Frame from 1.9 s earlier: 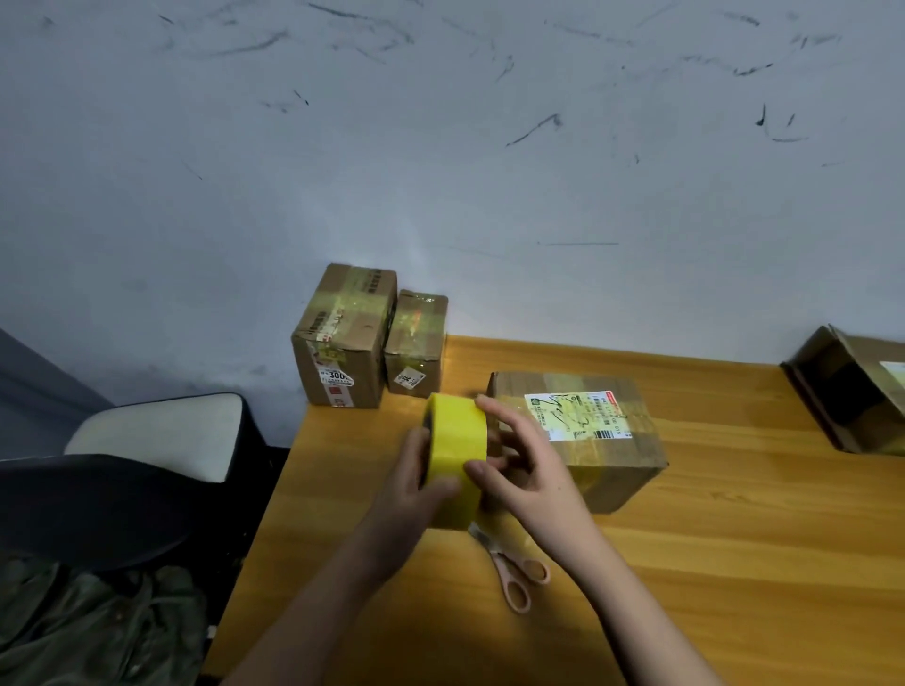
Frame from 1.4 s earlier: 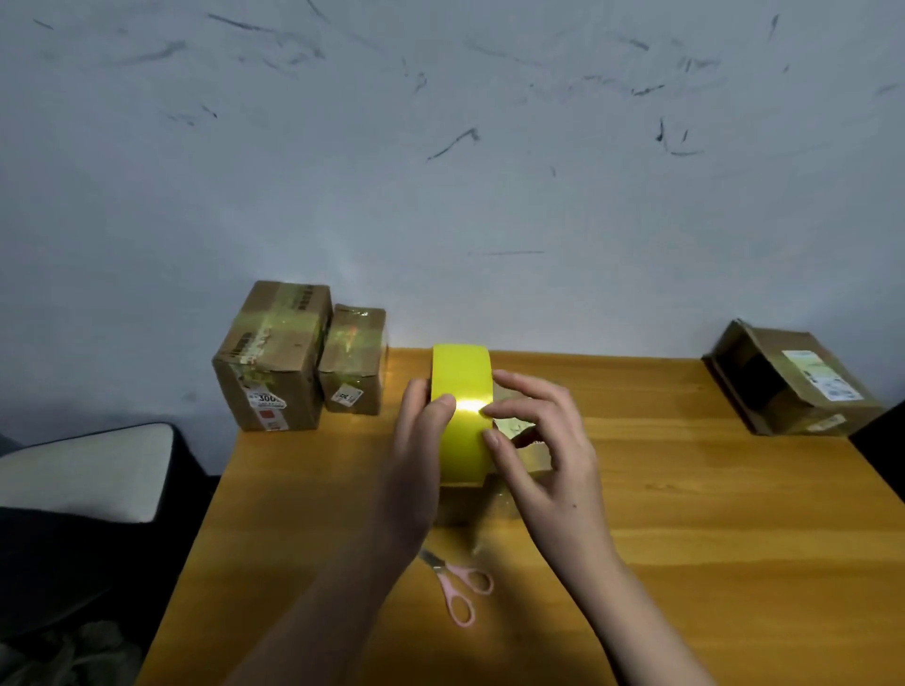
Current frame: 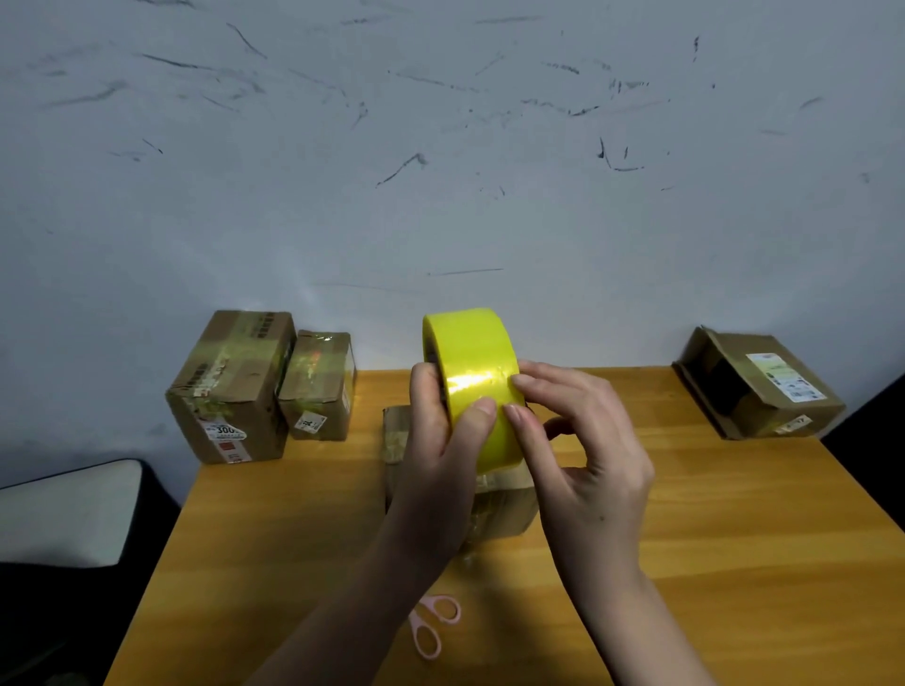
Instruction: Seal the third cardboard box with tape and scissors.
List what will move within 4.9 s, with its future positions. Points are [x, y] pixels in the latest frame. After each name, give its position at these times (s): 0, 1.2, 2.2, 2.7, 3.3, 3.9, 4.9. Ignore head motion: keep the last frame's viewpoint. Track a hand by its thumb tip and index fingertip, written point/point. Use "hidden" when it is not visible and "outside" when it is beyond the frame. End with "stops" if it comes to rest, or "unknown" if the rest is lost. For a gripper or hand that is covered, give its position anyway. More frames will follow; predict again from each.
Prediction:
yellow tape roll: [474, 385] [436, 379] [418, 382] [428, 397] [472, 425] [471, 421] [466, 441]
left hand: [495, 407]/[485, 373] [460, 390]/[448, 376] [470, 403]/[428, 391] [475, 404]/[438, 390] [497, 435]/[468, 407] [487, 392]/[484, 405] [480, 424]/[478, 436]
right hand: [515, 400]/[516, 377] [472, 384]/[476, 376] [472, 364]/[473, 368] [459, 385]/[466, 353] [497, 361]/[499, 374] [497, 350]/[501, 361] [496, 348]/[509, 344]

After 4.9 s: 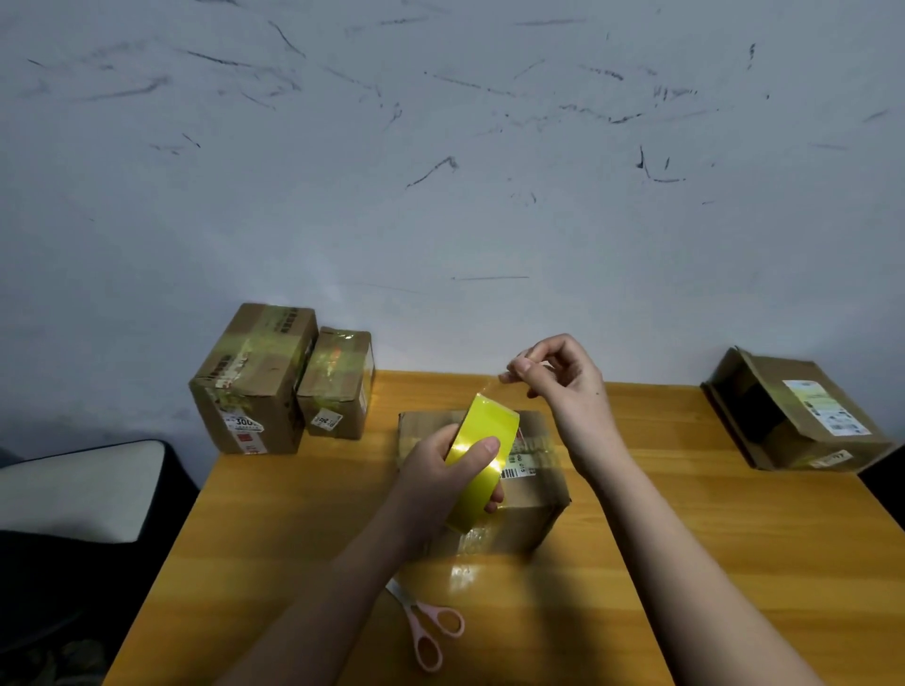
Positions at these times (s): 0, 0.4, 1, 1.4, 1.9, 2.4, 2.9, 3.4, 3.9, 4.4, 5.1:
yellow tape roll: [481, 458] [481, 459] [486, 465] [478, 469] [488, 475] [474, 503] [468, 494] [498, 572] [496, 575] [488, 573] [466, 549]
cardboard box with scribbled white label: [484, 484] [484, 484] [484, 484] [484, 484] [484, 484] [484, 484] [484, 484] [484, 484] [484, 484] [484, 484] [484, 448]
left hand: [496, 443]/[494, 454] [495, 440]/[494, 455] [500, 441]/[500, 458] [491, 447]/[494, 463] [509, 468]/[499, 464] [488, 435]/[505, 472] [483, 454]/[481, 469] [495, 503]/[518, 538] [493, 509]/[516, 542] [486, 510]/[513, 544] [477, 488]/[495, 521]
right hand: [518, 363]/[531, 361] [519, 358]/[534, 359] [505, 360]/[535, 352] [499, 359]/[504, 361] [511, 370]/[513, 369] [490, 329]/[497, 330] [512, 309]/[517, 307] [490, 357]/[490, 357] [476, 390]/[474, 389] [462, 405]/[472, 407] [443, 397]/[456, 379]

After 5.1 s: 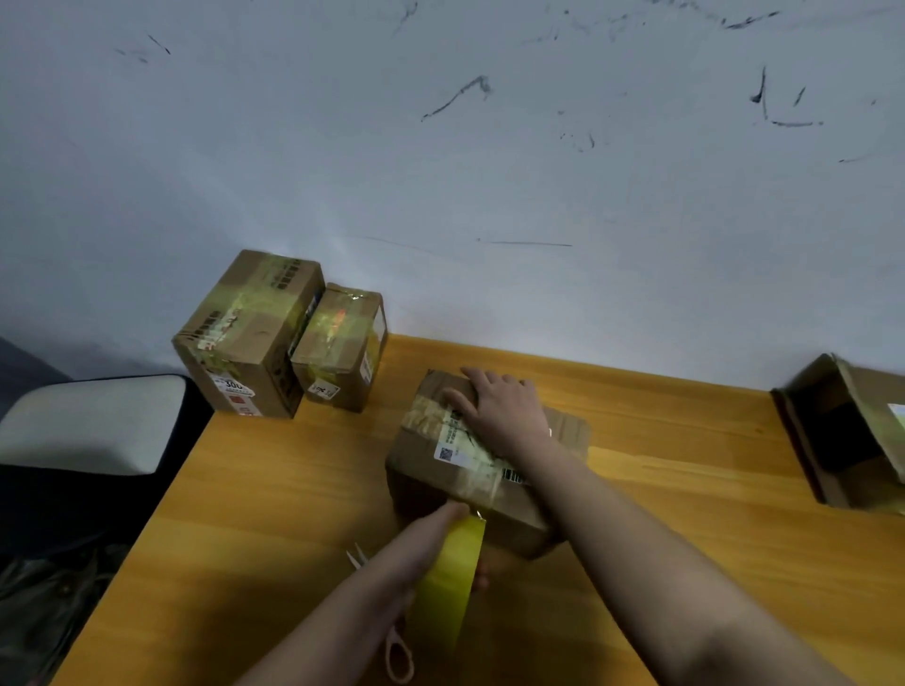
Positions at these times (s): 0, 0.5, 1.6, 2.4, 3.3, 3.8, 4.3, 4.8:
yellow tape roll: [445, 580] [441, 579] [433, 586] [463, 456] [346, 482] [340, 513] [361, 523] [352, 526]
cardboard box with scribbled white label: [485, 460] [501, 462] [499, 456] [485, 501] [479, 504] stops
left hand: [469, 508]/[484, 551] [487, 499]/[487, 539] [467, 517]/[458, 556] [490, 423]/[471, 411] [422, 446]/[386, 452] [403, 473]/[372, 495] [398, 472]/[380, 497] [388, 484]/[379, 482]
right hand: [445, 390]/[466, 365] [452, 465]/[476, 424] [459, 459]/[493, 410] [532, 450]/[546, 428] [472, 499]/[513, 427] [468, 430]/[508, 403] [403, 486]/[418, 429] [405, 492]/[473, 432]

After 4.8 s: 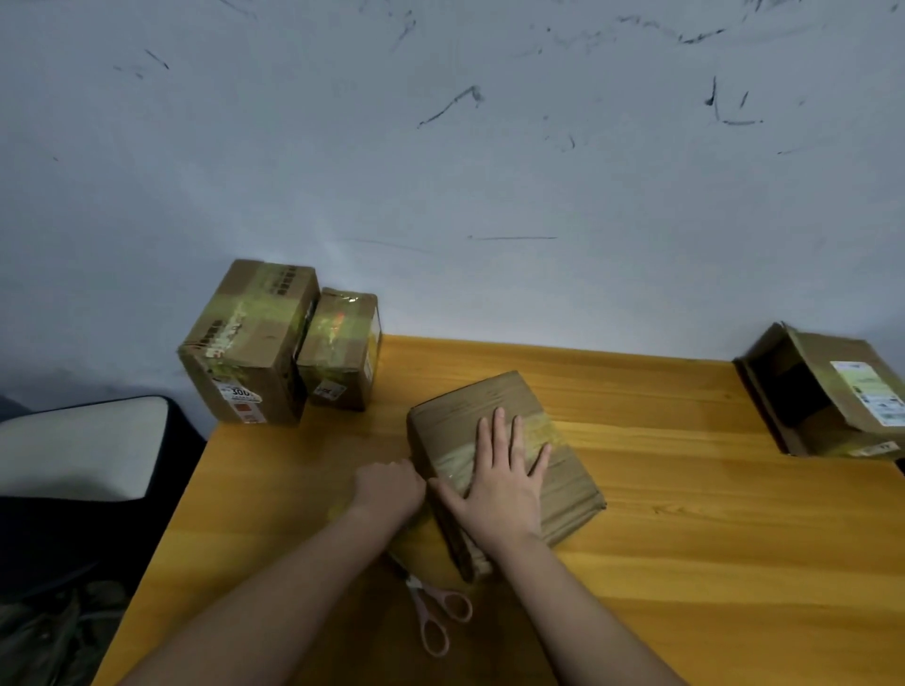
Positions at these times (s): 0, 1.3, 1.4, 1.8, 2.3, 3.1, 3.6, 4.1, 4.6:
yellow tape roll: [379, 512] [539, 432] [541, 430] [558, 428] [466, 457] [413, 489] [406, 487] [416, 490] [455, 454]
cardboard box with scribbled white label: [499, 474] [514, 501] [513, 500] [527, 499] [532, 489] [517, 489] [512, 485] [522, 484] [526, 479]
left hand: [410, 469]/[399, 470] [602, 438]/[578, 387] [599, 439]/[584, 382] [577, 434]/[597, 368] [516, 443]/[524, 394] [431, 477]/[445, 433] [436, 483]/[436, 444] [443, 489]/[438, 445] [470, 467]/[451, 406]
right hand: [432, 472]/[486, 412] [563, 451]/[562, 429] [558, 457]/[557, 435] [534, 488]/[566, 429] [543, 485]/[590, 417] [529, 487]/[570, 416] [466, 415]/[497, 383] [457, 454]/[526, 397] [500, 431]/[554, 391]

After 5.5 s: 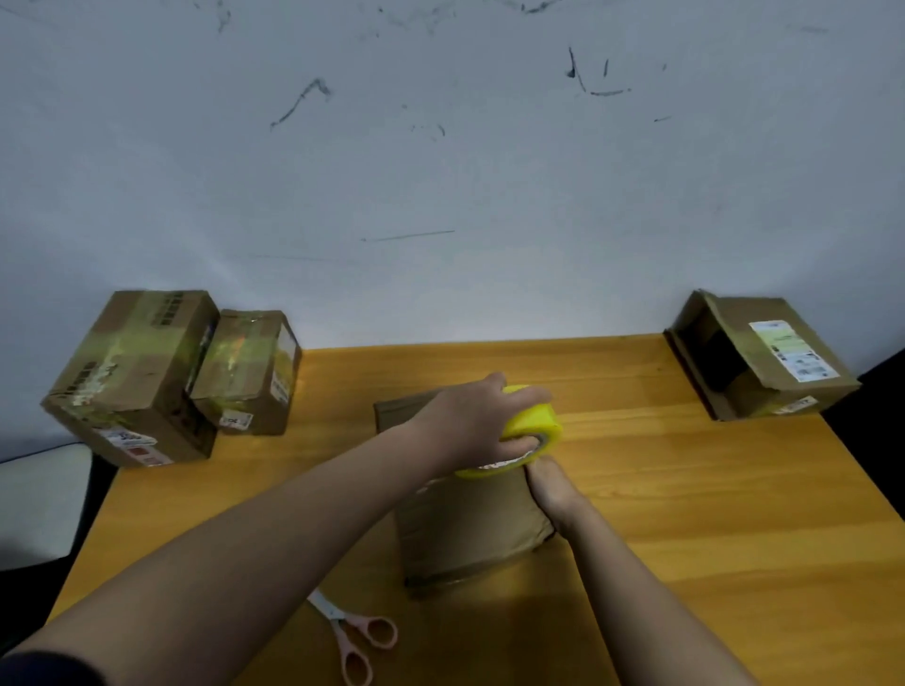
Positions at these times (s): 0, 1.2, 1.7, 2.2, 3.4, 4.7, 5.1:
yellow tape roll: [506, 431] [338, 484] [300, 533] [305, 522] [425, 471] [395, 560] [409, 565]
cardboard box with scribbled white label: [464, 488] [458, 481] [448, 482] [461, 475] [463, 487] [449, 435] [449, 434]
left hand: [539, 434]/[552, 384] [392, 484]/[378, 419] [349, 525]/[341, 472] [362, 519]/[348, 465] [482, 449]/[456, 389] [425, 520]/[418, 531] [432, 511]/[427, 526]
right hand: [516, 446]/[496, 445] [392, 513]/[439, 429] [384, 503]/[410, 439] [380, 468]/[416, 408] [461, 504]/[503, 420] [421, 474]/[451, 421] [430, 467]/[451, 410]

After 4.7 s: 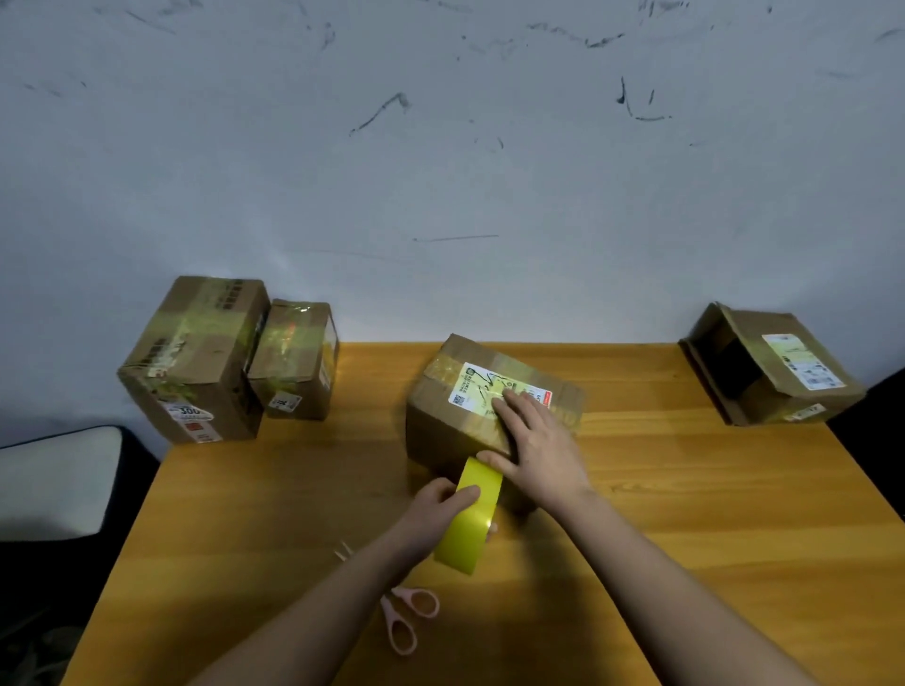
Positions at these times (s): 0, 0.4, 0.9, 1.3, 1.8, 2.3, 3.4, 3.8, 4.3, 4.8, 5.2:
yellow tape roll: [468, 515] [469, 528] [467, 522] [452, 536] [452, 536] [452, 536] [478, 536] [466, 540] [389, 544] [321, 563] [294, 605]
pink-handled scissors: [392, 598] [392, 598] [392, 598] [392, 598] [383, 603] [522, 564] [540, 508] [543, 508] [542, 522] [456, 559] [421, 591]
left hand: [479, 491]/[472, 502] [479, 487]/[471, 504] [474, 492]/[472, 498] [388, 513]/[391, 509] [333, 571]/[335, 567] [362, 486]/[361, 484] [471, 501]/[447, 498] [466, 505]/[439, 504] [416, 534]/[395, 515] [358, 583]/[340, 551] [334, 638]/[327, 585]
right hand: [476, 450]/[497, 407] [480, 446]/[498, 396] [485, 440]/[501, 393] [435, 501]/[434, 486] [390, 603]/[405, 585] [527, 608]/[540, 596] [545, 531]/[570, 519] [550, 532]/[571, 515] [541, 547]/[560, 524] [462, 580]/[483, 557] [430, 606]/[457, 566]

